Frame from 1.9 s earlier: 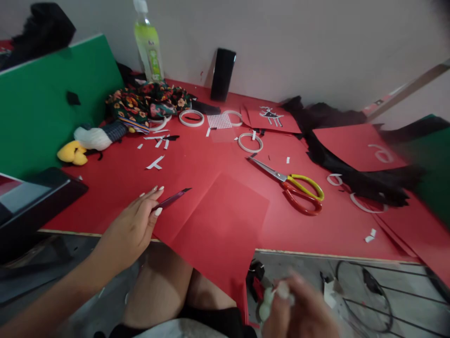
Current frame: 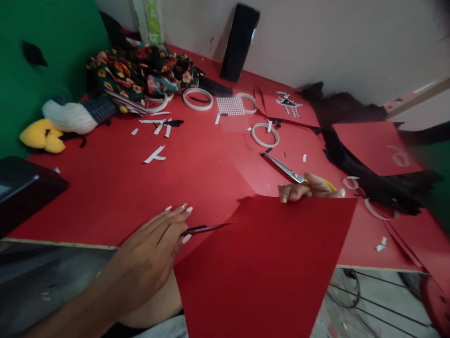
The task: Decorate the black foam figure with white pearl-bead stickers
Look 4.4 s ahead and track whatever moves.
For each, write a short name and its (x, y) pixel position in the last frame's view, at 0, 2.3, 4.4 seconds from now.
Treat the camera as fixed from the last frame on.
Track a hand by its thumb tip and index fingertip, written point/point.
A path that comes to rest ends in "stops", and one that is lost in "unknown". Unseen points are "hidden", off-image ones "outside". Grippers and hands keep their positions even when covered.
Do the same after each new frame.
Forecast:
red paper sheet: (243, 246) (244, 256) hidden
purple pointed tweezers: (197, 230) (211, 238) hidden
left hand: (179, 237)/(192, 223) (199, 250)/(226, 237) unknown

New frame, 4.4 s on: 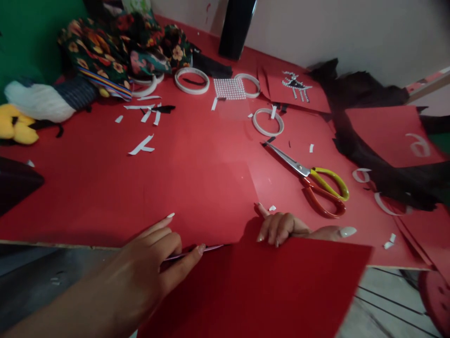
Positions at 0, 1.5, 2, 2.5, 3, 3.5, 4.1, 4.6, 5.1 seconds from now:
red paper sheet: hidden (195, 185) (195, 174) (186, 188) (188, 181) (191, 178) (197, 177) (202, 175) (199, 181)
purple pointed tweezers: hidden hidden (206, 226) (197, 246) (194, 266) (196, 276) (203, 304) (205, 314) outside

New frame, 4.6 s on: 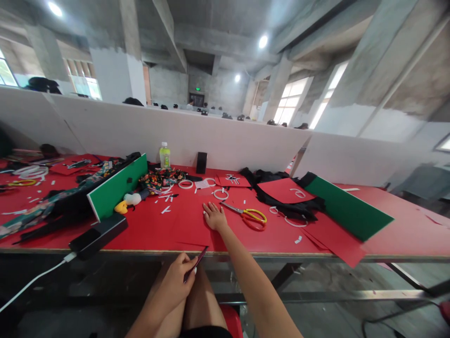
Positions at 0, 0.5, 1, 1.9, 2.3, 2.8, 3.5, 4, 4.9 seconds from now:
red paper sheet: (194, 222) (193, 225) (189, 230) (202, 221) (196, 226) stops
purple pointed tweezers: (197, 263) (196, 273) (157, 249) (155, 235) (184, 228) (189, 226) stops
left hand: (193, 270)/(202, 266) (191, 273)/(199, 275) (154, 255)/(159, 249) (147, 246)/(153, 238) (176, 232)/(185, 227) (177, 232)/(188, 224) (178, 232)/(191, 223) (179, 232)/(192, 224) (174, 234)/(189, 226)
right hand: (202, 217)/(204, 206) (202, 216)/(205, 207) (199, 254)/(203, 228) (226, 214)/(220, 211) (212, 205)/(209, 206) (208, 219)/(209, 211) (211, 214)/(209, 212) stops

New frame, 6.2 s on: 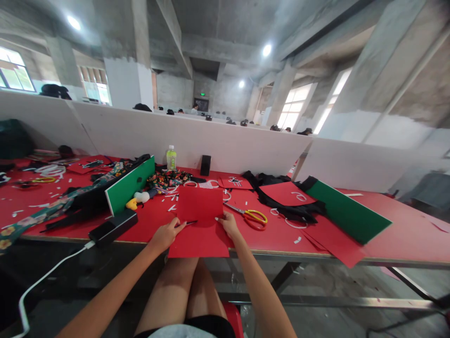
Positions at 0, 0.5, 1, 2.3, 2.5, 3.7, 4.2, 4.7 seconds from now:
purple pointed tweezers: (187, 223) (185, 222) (180, 223) (197, 221) (198, 221) (200, 221) (198, 222) (193, 221)
left hand: (172, 230)/(186, 223) (171, 231)/(183, 223) (162, 235)/(178, 224) (182, 229)/(195, 220) (184, 229)/(197, 221) (184, 229)/(198, 222) (183, 230)/(197, 222) (178, 229)/(192, 223)

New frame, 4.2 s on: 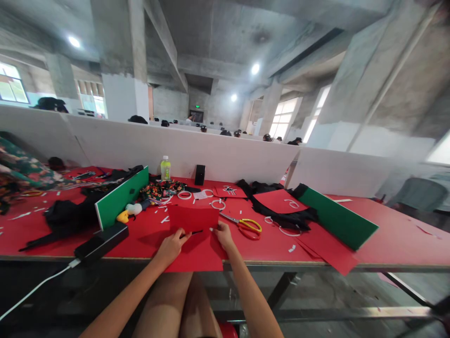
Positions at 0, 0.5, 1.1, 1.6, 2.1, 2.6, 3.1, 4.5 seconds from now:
purple pointed tweezers: (192, 233) (186, 233) (180, 236) (187, 232) (187, 232) (186, 232) (184, 233) (180, 234)
left hand: (176, 242)/(190, 234) (171, 242)/(185, 234) (170, 243)/(184, 235) (172, 242)/(185, 233) (172, 242)/(185, 232) (171, 241)/(185, 231) (170, 242)/(184, 231) (164, 243)/(178, 233)

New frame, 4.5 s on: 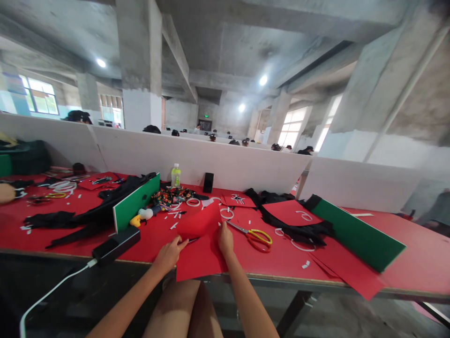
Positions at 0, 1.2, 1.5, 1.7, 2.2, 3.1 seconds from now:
purple pointed tweezers: (189, 241) (187, 240) (186, 239) (185, 238) (181, 239) (175, 237)
left hand: (173, 250)/(187, 240) (172, 250)/(186, 239) (172, 249)/(185, 239) (172, 249)/(183, 239) (166, 247)/(179, 239) (160, 244)/(174, 236)

